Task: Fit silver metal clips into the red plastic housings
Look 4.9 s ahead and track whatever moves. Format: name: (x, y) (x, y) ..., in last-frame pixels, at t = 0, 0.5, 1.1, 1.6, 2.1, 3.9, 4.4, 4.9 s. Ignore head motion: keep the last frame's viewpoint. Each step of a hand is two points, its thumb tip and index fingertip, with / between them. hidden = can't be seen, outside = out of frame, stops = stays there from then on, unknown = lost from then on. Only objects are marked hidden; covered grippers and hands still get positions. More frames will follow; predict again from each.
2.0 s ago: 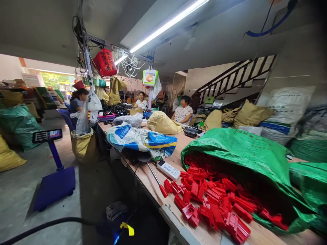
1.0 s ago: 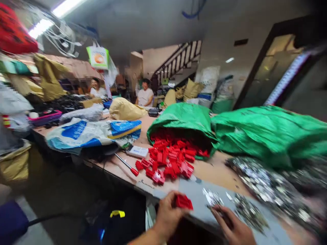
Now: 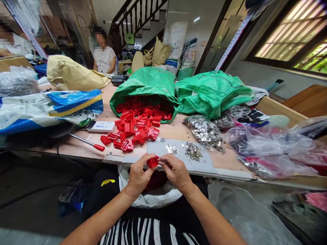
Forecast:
red plastic housing: (153, 162) (153, 166) (149, 165) (152, 161) (151, 159) hidden hidden (150, 155)
small metal hand tool: (166, 163) (168, 165) (186, 154) hidden hidden hidden hidden (173, 156)
right hand: (160, 161)/(157, 162) (161, 162)/(162, 162) (179, 151)/(178, 152) (177, 152)/(174, 151) (174, 145)/(171, 145) unknown

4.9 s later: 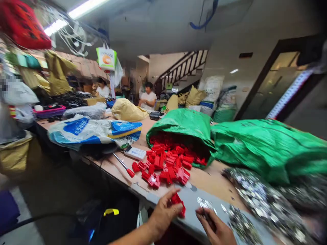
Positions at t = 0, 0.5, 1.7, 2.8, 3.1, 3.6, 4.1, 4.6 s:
red plastic housing: (177, 203) (178, 206) (178, 208) (177, 209) (178, 209) (178, 209) (179, 210) (177, 211)
small metal hand tool: (208, 219) (200, 221) (197, 229) hidden hidden hidden hidden hidden
left hand: (183, 206)/(180, 190) (180, 205)/(179, 192) (181, 217)/(183, 205) (180, 218)/(182, 208) (180, 218)/(183, 208) (180, 217)/(184, 208) (179, 218)/(185, 210) (182, 219)/(182, 209)
right hand: (198, 214)/(197, 214) (188, 214)/(188, 217) (193, 225)/(187, 219) (189, 222)/(183, 219) (190, 225)/(185, 221) (189, 223)/(184, 221) (187, 223)/(184, 222) (191, 224)/(185, 217)

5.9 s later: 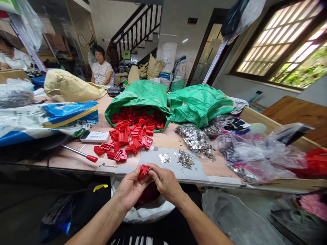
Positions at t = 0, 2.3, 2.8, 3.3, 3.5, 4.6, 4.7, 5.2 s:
red plastic housing: (144, 171) hidden hidden hidden (145, 198) (144, 177) (144, 174) (144, 171)

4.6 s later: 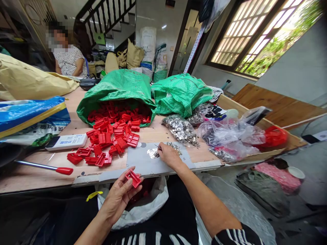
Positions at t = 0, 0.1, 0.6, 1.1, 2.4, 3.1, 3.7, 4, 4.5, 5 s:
small metal hand tool: hidden hidden (153, 160) (148, 168) (150, 169) (163, 167) (161, 168) (160, 169) (158, 171) (147, 176)
silver metal clip: hidden hidden hidden hidden hidden hidden hidden (162, 164) (148, 171) (140, 175)
right hand: (159, 151)/(158, 150) (159, 151)/(157, 149) (145, 161)/(146, 163) (140, 170)/(141, 169) (144, 173)/(147, 172) (156, 168)/(156, 168) (169, 159)/(168, 160) (165, 165)/(165, 164) (152, 171)/(151, 172) (143, 176)/(140, 178)

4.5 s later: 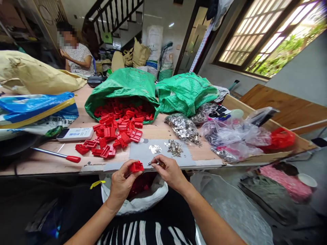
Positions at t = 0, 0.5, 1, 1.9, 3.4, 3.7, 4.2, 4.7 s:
small metal hand tool: (159, 164) (148, 168) (155, 165) (149, 164) (148, 164) (148, 165) hidden hidden
silver metal clip: (150, 164) (142, 167) hidden hidden hidden hidden hidden hidden
left hand: (139, 171)/(136, 161) (140, 173)/(138, 163) (138, 173)/(137, 163) (137, 165)/(140, 156) (137, 167)/(140, 161) (136, 166)/(140, 161) (137, 166)/(142, 159) (131, 164)/(130, 165)
right hand: (154, 164)/(153, 165) (145, 168)/(142, 170) (148, 166)/(148, 167) (146, 166)/(143, 163) (146, 166)/(143, 167) (145, 166)/(142, 167) (143, 166)/(140, 166) (142, 172)/(137, 161)

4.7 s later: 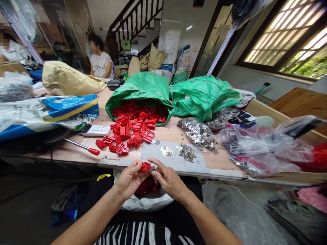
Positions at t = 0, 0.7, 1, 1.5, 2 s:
red plastic housing: hidden hidden hidden (130, 143) (126, 149)
left hand: (143, 162)/(142, 164) (143, 163)/(145, 164) (143, 167)/(143, 169) (143, 177)/(143, 172) (122, 158)/(114, 149)
right hand: (153, 172)/(148, 160) (153, 165)/(147, 167) (149, 174)/(148, 169) (136, 164)/(132, 153) (129, 153)/(127, 149)

